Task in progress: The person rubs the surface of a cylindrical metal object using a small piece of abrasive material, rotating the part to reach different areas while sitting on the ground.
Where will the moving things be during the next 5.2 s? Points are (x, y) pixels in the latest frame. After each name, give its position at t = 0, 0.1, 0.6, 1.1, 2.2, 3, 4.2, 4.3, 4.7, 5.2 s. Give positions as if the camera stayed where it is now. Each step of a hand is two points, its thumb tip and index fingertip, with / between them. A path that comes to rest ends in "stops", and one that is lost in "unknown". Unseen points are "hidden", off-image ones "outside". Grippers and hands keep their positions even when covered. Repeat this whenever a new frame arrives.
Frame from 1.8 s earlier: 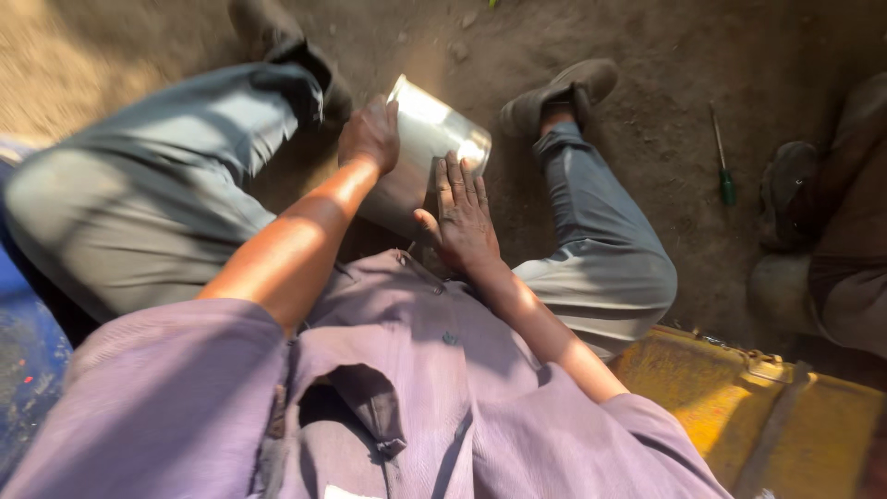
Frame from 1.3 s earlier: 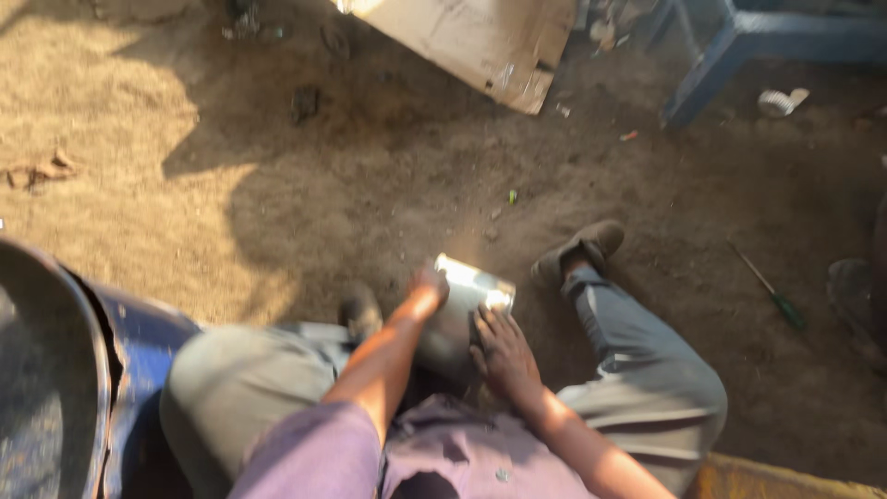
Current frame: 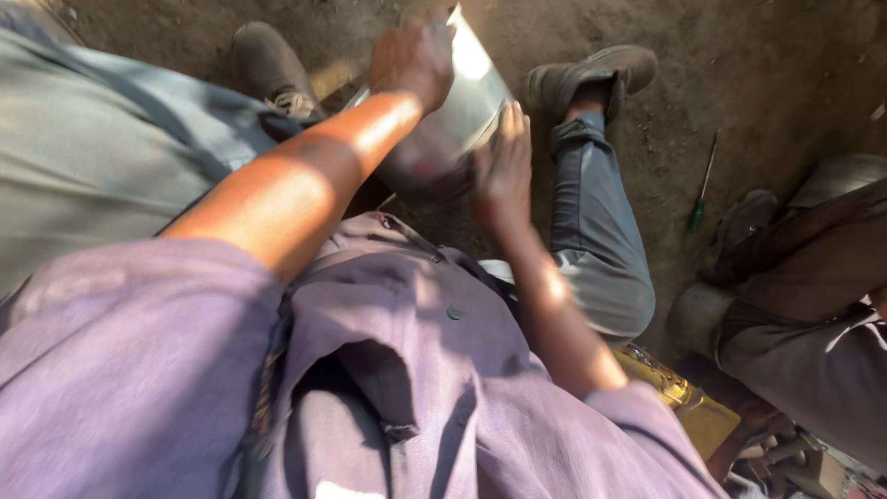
cylindrical metal pot: (438, 111) (446, 109) (437, 104) (446, 113) (448, 115) (466, 101) (458, 113) stops
small piece of sandpaper: hidden hidden hidden hidden (499, 123) (507, 141) hidden hidden hidden hidden
left hand: (453, 22)/(436, 25) (454, 19)/(436, 25) (458, 22)/(441, 27) (464, 25)/(447, 25) (462, 29)/(446, 31) (464, 24)/(450, 37) (464, 27)/(449, 38) (461, 22)/(446, 38) (467, 23)/(449, 35) (458, 22)/(443, 37)
right hand: (472, 157)/(503, 127) (450, 193)/(490, 150) (461, 164)/(497, 128) (504, 94)/(516, 70) (495, 127)/(503, 94) (480, 155)/(528, 118) (522, 93)/(522, 88) (513, 94)/(524, 71) (476, 147)/(515, 105) (443, 204)/(487, 154)

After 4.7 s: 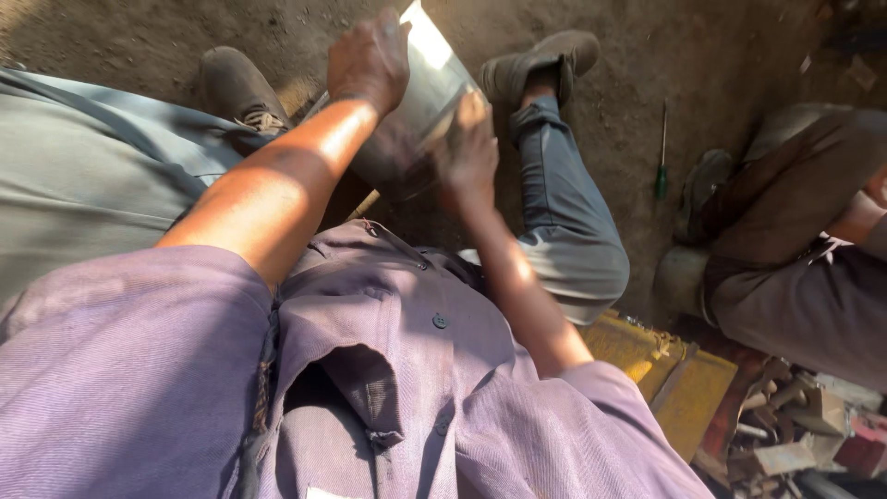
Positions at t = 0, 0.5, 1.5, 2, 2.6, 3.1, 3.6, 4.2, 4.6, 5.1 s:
cylindrical metal pot: (409, 104) (412, 106) (410, 112) (405, 121) (406, 119) (404, 123) (358, 110) (431, 114) (424, 118) (425, 121)
small piece of sandpaper: hidden hidden hidden (434, 40) (431, 53) (413, 98) (384, 102) (477, 98) (471, 136) hidden
left hand: (410, 22)/(395, 35) (401, 22)/(388, 38) (405, 17)/(394, 46) (413, 14)/(390, 65) (416, 18)/(401, 51) (417, 25)/(398, 65) (519, 68)/(489, 84) (425, 38)/(398, 60) (436, 34)/(411, 46) (421, 55)/(393, 65)
right hand: (434, 145)/(468, 99) (407, 203)/(445, 151) (457, 50)/(458, 30) (435, 40)/(447, 12) (419, 62)/(427, 34) (407, 102)/(413, 58) (425, 100)/(441, 55) (478, 83)/(486, 74) (439, 158)/(477, 116) (422, 190)/(463, 143)

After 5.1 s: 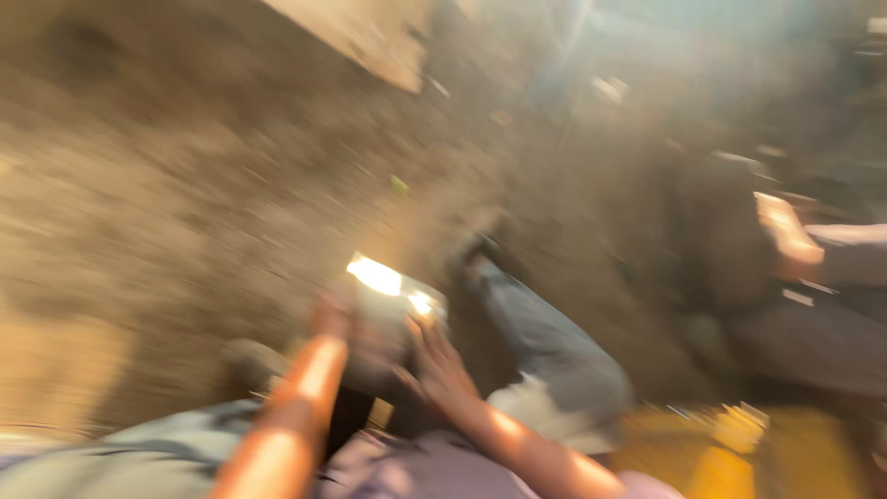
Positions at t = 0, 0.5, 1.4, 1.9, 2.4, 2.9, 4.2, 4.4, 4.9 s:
cylindrical metal pot: (388, 319) (372, 310) (374, 324) (377, 324) (362, 330) (364, 325) (370, 326) (363, 344) (370, 344)
small piece of sandpaper: hidden hidden (412, 320) (409, 336) (398, 316) (407, 291) (411, 318) (412, 323) hidden
left hand: (364, 281)/(351, 296) (339, 280)/(325, 291) (350, 273)/(343, 285) (353, 276)/(346, 284) (341, 285)/(337, 300) (338, 282)/(333, 299) (347, 291)/(343, 288) (362, 281)/(354, 286) (344, 293)/(337, 297)
right hand: (399, 372)/(413, 323) (411, 317)/(421, 289) (392, 355)/(412, 301) (389, 387)/(411, 322) (391, 341)/(387, 322) (409, 285)/(410, 271) (419, 323)/(415, 320) (403, 331)/(414, 302) (391, 390)/(398, 342)

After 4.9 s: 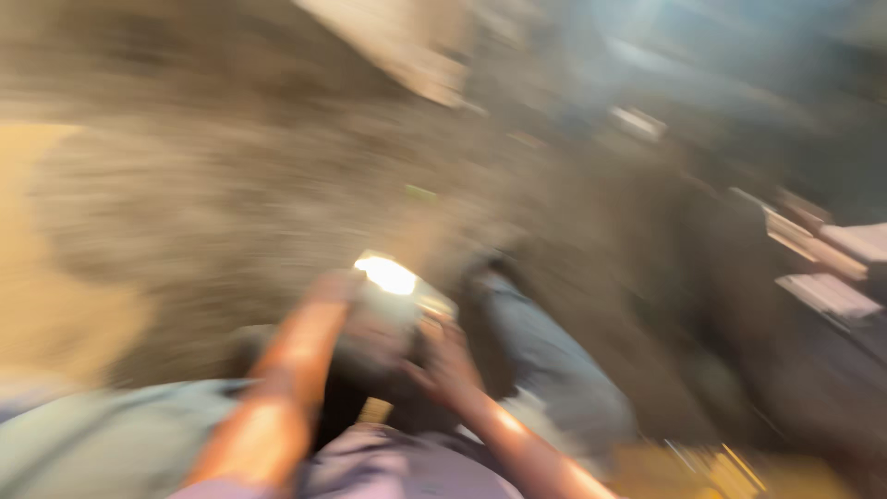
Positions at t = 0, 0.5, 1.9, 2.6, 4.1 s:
cylindrical metal pot: (388, 322) (396, 322) (396, 299) (400, 302) (398, 309)
small piece of sandpaper: hidden hidden (435, 289) (431, 312) (429, 287)
left hand: (370, 269)/(362, 272) (380, 259)/(371, 270) (392, 243)/(382, 255) (391, 248)/(378, 261) (388, 250)/(378, 259)
right hand: (406, 365)/(418, 320) (440, 284)/(444, 274) (415, 302)/(438, 273) (414, 338)/(433, 294) (421, 292)/(436, 267)

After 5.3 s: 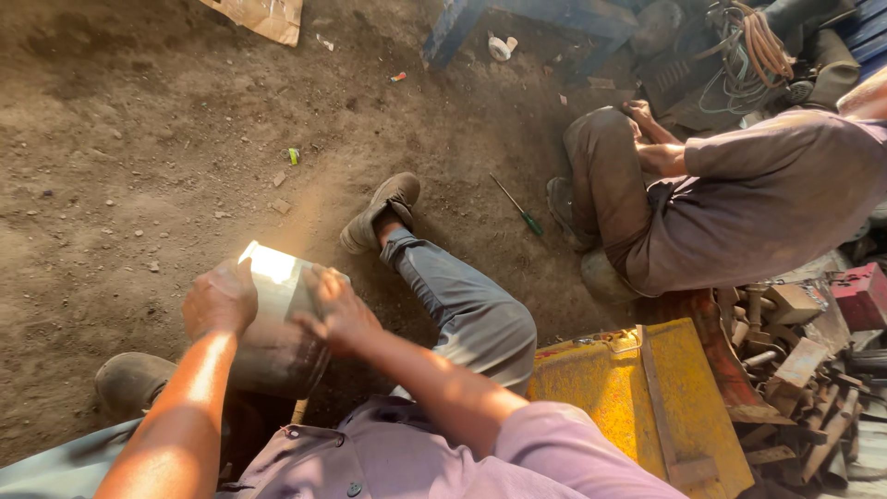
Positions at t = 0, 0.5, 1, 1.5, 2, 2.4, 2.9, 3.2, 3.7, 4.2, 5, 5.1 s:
cylindrical metal pot: (277, 322) (274, 331) (273, 323) (273, 318) (270, 300) (276, 318) (276, 307) (283, 308) (259, 301) (265, 303) (266, 321) (269, 312)
small piece of sandpaper: (308, 294) (318, 311) (314, 311) (310, 283) (315, 302) (310, 274) (308, 270) (326, 320) (304, 291) (303, 263) (303, 285) (299, 274)
left hand: (245, 259)/(241, 271) (290, 270)/(274, 275) (251, 258)/(205, 252) (246, 263)/(243, 277) (248, 247)/(227, 265) (241, 264)/(228, 289) (241, 247)/(230, 272) (254, 249)/(234, 276) (223, 252)/(219, 268) (220, 245)/(217, 263) (184, 241)/(163, 259) (65, 244)/(68, 228)
right hand: (293, 319)/(309, 271) (311, 340)/(321, 289) (300, 346)/(312, 288) (306, 290)/(319, 260) (307, 330)/(311, 275) (305, 278)/(311, 267) (303, 274)/(309, 254) (314, 355)/(319, 302) (302, 321)/(305, 277) (300, 264)/(296, 251) (290, 298)/(304, 263) (283, 289)/(297, 244)

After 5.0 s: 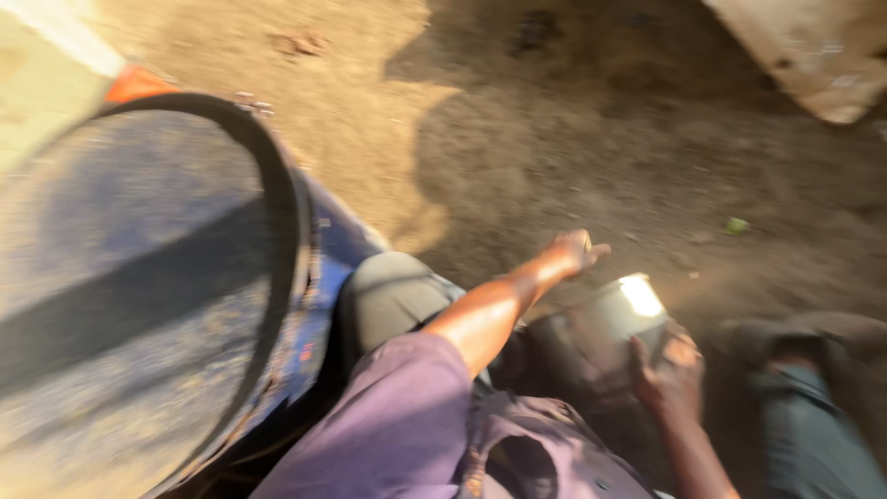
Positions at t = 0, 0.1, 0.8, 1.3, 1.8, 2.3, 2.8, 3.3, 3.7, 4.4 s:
cylindrical metal pot: (603, 340) (613, 337) (596, 326) (565, 319) (606, 342) (595, 347) (584, 346) (590, 349) (585, 350) (573, 364)
small piece of sandpaper: (651, 342) (659, 333) (638, 321) (644, 346) (650, 374) (605, 380) hidden hidden hidden hidden
left hand: (604, 251)/(581, 252) (555, 211)/(562, 204) outside (645, 233)/(632, 214) (609, 294)/(599, 299) (600, 296)/(587, 302) (596, 293)/(587, 296) (603, 295)/(592, 304) (608, 288)/(590, 311) (599, 286)/(583, 315)
right hand: (636, 342)/(667, 329) (640, 332)/(678, 312) (618, 320)/(660, 303) (573, 355)/(584, 362) (609, 386)/(654, 359) (572, 398)/(611, 366) (637, 364)/(651, 348) (650, 331)/(645, 330) (592, 361)/(612, 333) (592, 310)/(612, 292)

